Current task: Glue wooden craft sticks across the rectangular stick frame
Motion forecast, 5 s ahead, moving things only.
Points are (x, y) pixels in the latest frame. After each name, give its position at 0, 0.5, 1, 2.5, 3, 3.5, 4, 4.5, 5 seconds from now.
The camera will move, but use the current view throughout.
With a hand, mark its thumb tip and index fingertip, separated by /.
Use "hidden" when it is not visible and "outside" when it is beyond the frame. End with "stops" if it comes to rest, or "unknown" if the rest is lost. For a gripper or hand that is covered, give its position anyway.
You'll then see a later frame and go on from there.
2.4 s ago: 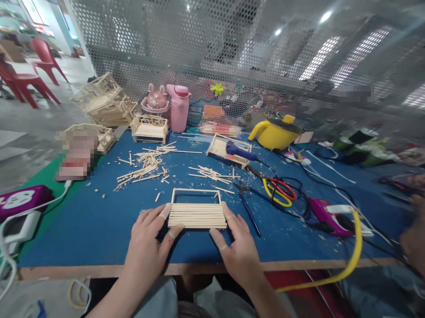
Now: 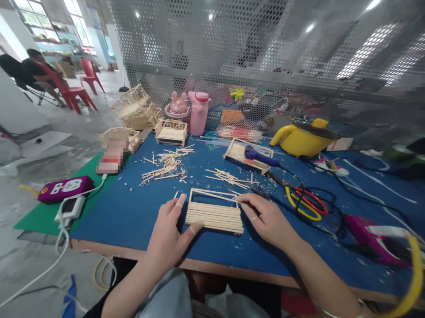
long wooden craft stick: (216, 196) (213, 202) (219, 204) (249, 231) (273, 228) (330, 277) (268, 195) (271, 203) (265, 204)
blue-handled cutting pliers: (260, 193) (260, 193) (260, 193) (260, 193) (301, 187) (313, 199) (267, 211) (270, 219) (269, 221)
left hand: (197, 220)/(185, 195) (197, 221)/(191, 198) (198, 221)/(191, 201) (237, 229)/(232, 240) (256, 219)/(252, 237) (300, 261)/(274, 277) (257, 193)/(246, 213) (259, 201)/(248, 220) (266, 213)/(259, 216)
right hand: (243, 204)/(233, 203) (245, 206)/(233, 207) (245, 208)/(241, 213) (277, 221)/(277, 209) (345, 213)/(329, 226) (297, 241)/(278, 196) (292, 255)/(273, 201) (293, 254)/(268, 204) (289, 252)/(265, 206)

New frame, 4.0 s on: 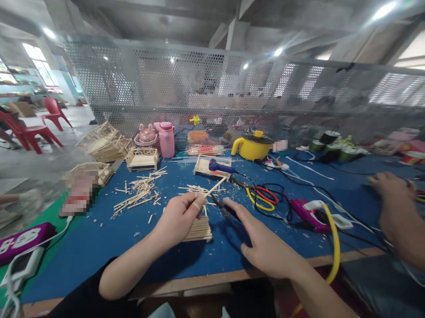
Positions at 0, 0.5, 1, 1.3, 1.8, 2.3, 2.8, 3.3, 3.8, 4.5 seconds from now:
rectangular wooden stick frame with slats: (198, 227) (198, 227) (198, 227) (198, 227) (198, 227) (198, 227) (198, 227) (198, 227) (184, 222) (185, 222)
long wooden craft stick: (205, 196) (209, 202) (205, 203) (207, 206) (206, 200) (196, 212) (190, 241) (182, 215) (182, 216) (185, 217)
blue-handled cutting pliers: (226, 211) (226, 217) (226, 218) (227, 221) (224, 216) (239, 202) (223, 200) stops
left hand: (205, 197)/(200, 216) (208, 203)/(203, 221) (212, 211)/(211, 216) (212, 213)/(203, 225) (209, 199)/(202, 216) (190, 214)/(194, 227) (183, 244)/(193, 213) (160, 223)/(161, 202) (165, 229)/(163, 216) (166, 231)/(164, 218)
right hand: (247, 242)/(224, 201) (245, 241)/(219, 204) (241, 240)/(217, 206) (242, 242)/(218, 208) (238, 228)/(224, 199) (246, 231)/(228, 215) (216, 225)/(210, 207) (210, 214)/(205, 216) (203, 211)/(199, 213) (217, 221)/(200, 203)

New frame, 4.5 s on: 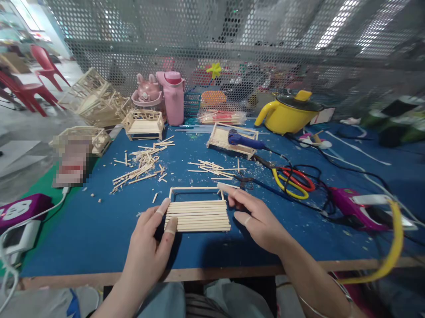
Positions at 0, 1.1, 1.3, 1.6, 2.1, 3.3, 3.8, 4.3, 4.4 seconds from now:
long wooden craft stick: (197, 202) (196, 202) (196, 202) (196, 202) (213, 203) (193, 201) stops
left hand: (173, 218)/(171, 200) (173, 220)/(170, 202) (172, 217)/(168, 201) (174, 213)/(164, 187) (210, 224)/(205, 199) (179, 226)/(167, 195) (177, 226)/(172, 198) stops
right hand: (238, 211)/(218, 187) (226, 218)/(221, 198) (226, 218)/(220, 199) (225, 217)/(219, 199) (226, 217)/(229, 197) (217, 195)/(219, 206) (222, 198)/(214, 201) (218, 196)/(214, 204) (218, 195)/(211, 202)

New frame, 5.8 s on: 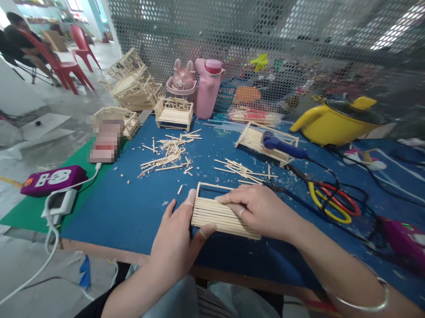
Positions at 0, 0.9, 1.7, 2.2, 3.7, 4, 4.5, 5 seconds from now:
long wooden craft stick: (211, 201) (212, 203) (222, 204) (225, 206) (241, 209) (240, 206) (180, 219) (177, 224)
blue hot glue gun: (282, 146) (282, 146) (282, 146) (282, 146) (281, 144) (281, 144) (341, 149) (313, 209)
left hand: (207, 221)/(194, 192) (206, 223)/(198, 193) (205, 224)/(193, 192) (203, 226)/(196, 194) (233, 206)/(233, 199) (232, 202)/(228, 211) (185, 228)/(184, 219) (186, 229)/(184, 220)
right hand: (233, 204)/(212, 202) (222, 224)/(219, 198) (278, 281)/(264, 265) (264, 207)/(244, 207) (286, 146)/(292, 134) (274, 151)/(278, 147) (325, 169)/(317, 163) (322, 223)/(295, 206)

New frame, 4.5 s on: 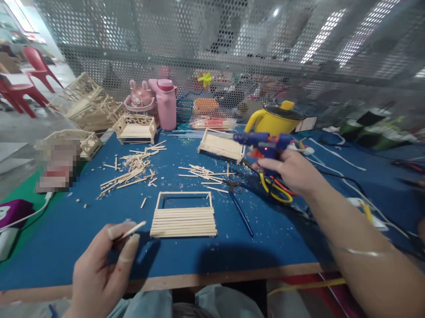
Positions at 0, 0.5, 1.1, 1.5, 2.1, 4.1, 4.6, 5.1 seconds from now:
long wooden craft stick: (132, 231) (133, 237) (141, 238) (144, 239) (146, 232) (163, 232) (191, 199) (182, 206)
blue hot glue gun: (264, 143) (249, 195) (246, 194) (246, 191) (213, 188) (234, 145) stops
left hand: (136, 239)/(137, 230) (142, 240)/(141, 231) (149, 242)/(147, 234) (153, 244)/(149, 236) (149, 235)/(153, 232) (142, 240)/(131, 212) (138, 216)/(132, 187) (142, 228)/(146, 201)
right hand: (254, 160)/(252, 156) (251, 205)/(238, 195) (249, 202)/(235, 193) (249, 200)/(237, 190) (209, 198)/(198, 190) (217, 183)/(209, 171) (218, 202)/(219, 209) (209, 204)/(210, 210)

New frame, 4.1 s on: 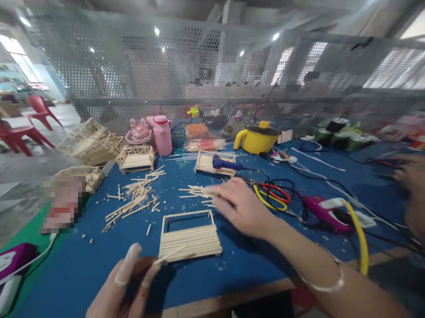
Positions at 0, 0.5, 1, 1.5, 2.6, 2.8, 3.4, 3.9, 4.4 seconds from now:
long wooden craft stick: (171, 254) (193, 220) (185, 227) (203, 226) (205, 226) (206, 226) (204, 226) (188, 228) (188, 228)
left hand: (152, 265)/(142, 237) (146, 242)/(140, 215) (149, 256)/(151, 227) (199, 242)/(199, 220) (199, 243)/(200, 223) (197, 244)/(201, 223) (195, 247)/(197, 221) (174, 254)/(160, 233) (173, 252)/(161, 232)
right hand: (213, 201)/(205, 191) (217, 219)/(218, 225) (210, 222)/(211, 228) (208, 224)/(208, 229) (222, 243)/(212, 231) (222, 242)/(212, 230) (221, 241)/(217, 222) (211, 249)/(211, 222) (213, 247)/(213, 222)

